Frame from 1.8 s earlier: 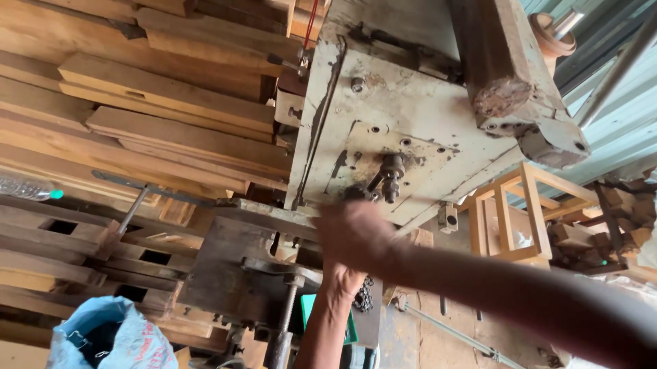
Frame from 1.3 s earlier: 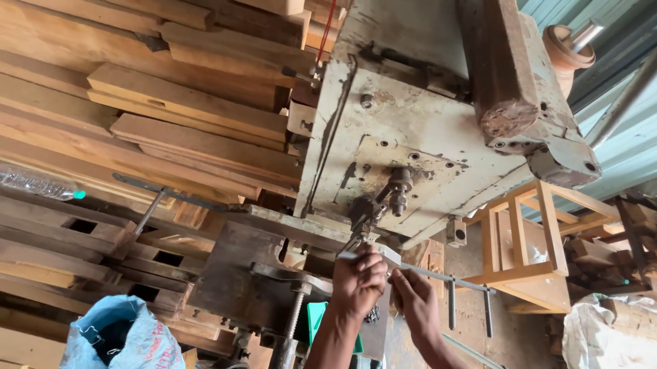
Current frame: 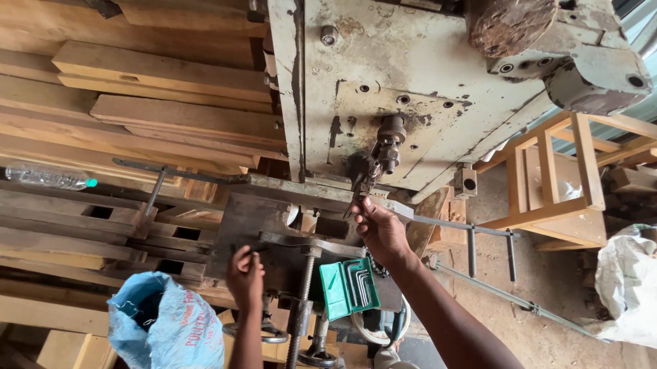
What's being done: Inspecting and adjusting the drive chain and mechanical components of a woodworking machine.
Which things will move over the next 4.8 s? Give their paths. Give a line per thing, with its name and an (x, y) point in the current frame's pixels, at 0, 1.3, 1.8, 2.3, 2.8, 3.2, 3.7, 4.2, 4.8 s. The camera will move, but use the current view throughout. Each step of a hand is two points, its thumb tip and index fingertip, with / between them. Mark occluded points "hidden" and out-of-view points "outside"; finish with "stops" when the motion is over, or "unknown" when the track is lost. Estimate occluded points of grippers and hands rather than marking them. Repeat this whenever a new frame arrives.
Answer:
slotted metal chain guide bar: (358, 195) (355, 198) (345, 200) (348, 195) (348, 200) (353, 205) (345, 208) (345, 208) (349, 204)
black hex key: (257, 251) hidden (276, 247) stops
metal bolt with washer: hidden (381, 197) (370, 203) (367, 195) (379, 196) (373, 199) (360, 202) (406, 198) (391, 198)
left hand: (254, 254)/(247, 248) (387, 198)/(378, 197) (363, 198)/(376, 205) (367, 197)/(374, 206) (382, 197)/(375, 197) (369, 201)/(357, 199) (350, 199)/(363, 208) (402, 194)/(400, 191) (389, 192)/(381, 192)
right hand: (369, 198)/(360, 203) (358, 209)/(346, 217) (353, 210)/(345, 215) (361, 210)/(347, 215) (361, 210)/(346, 215) (365, 213)/(350, 218) (348, 221)/(343, 216) (348, 220)/(345, 222) (353, 218)/(355, 220)

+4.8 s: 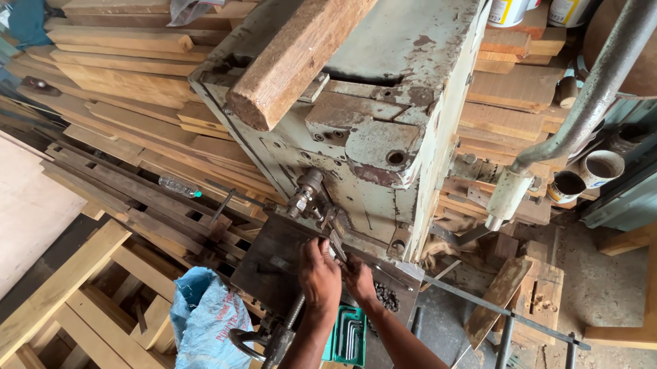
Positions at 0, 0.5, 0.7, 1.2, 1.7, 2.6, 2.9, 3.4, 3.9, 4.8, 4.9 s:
left hand: (327, 242)/(322, 241) (316, 245)/(316, 243) (322, 247)/(318, 241) (314, 243)/(329, 253) (316, 247)/(327, 250) (312, 247)/(316, 244) (314, 248)/(321, 249) (323, 248)/(322, 248) (314, 245)/(327, 252) (315, 248)/(316, 249) (309, 248)/(322, 257)

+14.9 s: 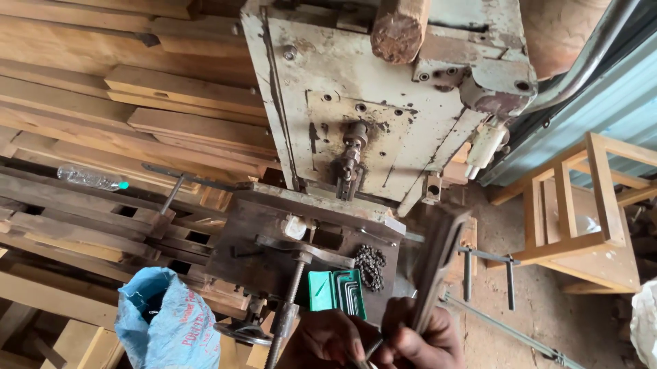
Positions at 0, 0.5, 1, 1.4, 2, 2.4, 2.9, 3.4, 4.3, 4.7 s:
slotted metal chain guide bar: (435, 272) (499, 294) (401, 285) (421, 305) (423, 317) (424, 326) (426, 338) outside outside outside
metal bolt with washer: (371, 351) hidden hidden hidden hidden hidden outside outside outside outside
left hand: (344, 361)/(356, 344) (454, 328)/(457, 339) unknown
right hand: (396, 337)/(392, 349) (444, 346)/(436, 350) (409, 311)/(405, 323) (416, 320)/(407, 324) unknown

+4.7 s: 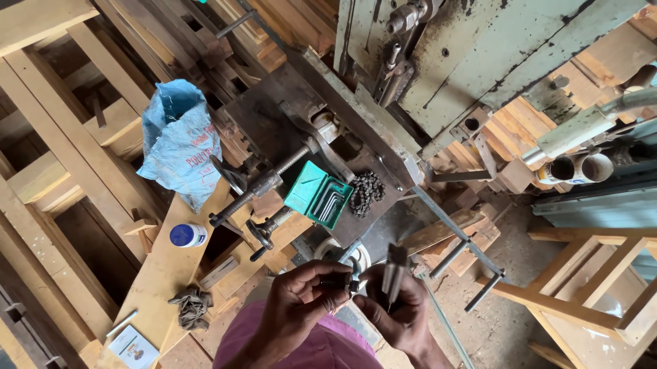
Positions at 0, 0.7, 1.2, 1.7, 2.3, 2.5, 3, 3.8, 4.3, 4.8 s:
slotted metal chain guide bar: (393, 277) (396, 292) (386, 232) (354, 151) (372, 149) (392, 145) (428, 172) (464, 209) (468, 160) (452, 170)
dark metal cutter chain: (365, 193) (365, 193) (365, 193) (343, 185) (359, 171) (363, 160) (369, 172) (397, 125) (427, 146) (396, 156)
metal bolt with washer: (344, 284) (360, 297) (342, 246) hidden hidden hidden hidden hidden hidden hidden
left hand: (346, 298)/(349, 271) (364, 306)/(368, 290) (337, 238)/(344, 245) (287, 215)/(298, 223) (277, 181)/(281, 184) (292, 155)/(297, 161) (344, 155)/(346, 153) (459, 89)/(435, 77) (468, 124)/(471, 113) (410, 129)/(421, 118)
right hand: (362, 301)/(367, 280) (375, 305)/(375, 298) (369, 244)/(375, 261) (347, 164)/(355, 161) (362, 161)/(373, 159) (376, 148)/(385, 148) (396, 157)/(405, 161) (418, 189)/(440, 177) (436, 164)/(437, 147) (421, 176)/(415, 171)

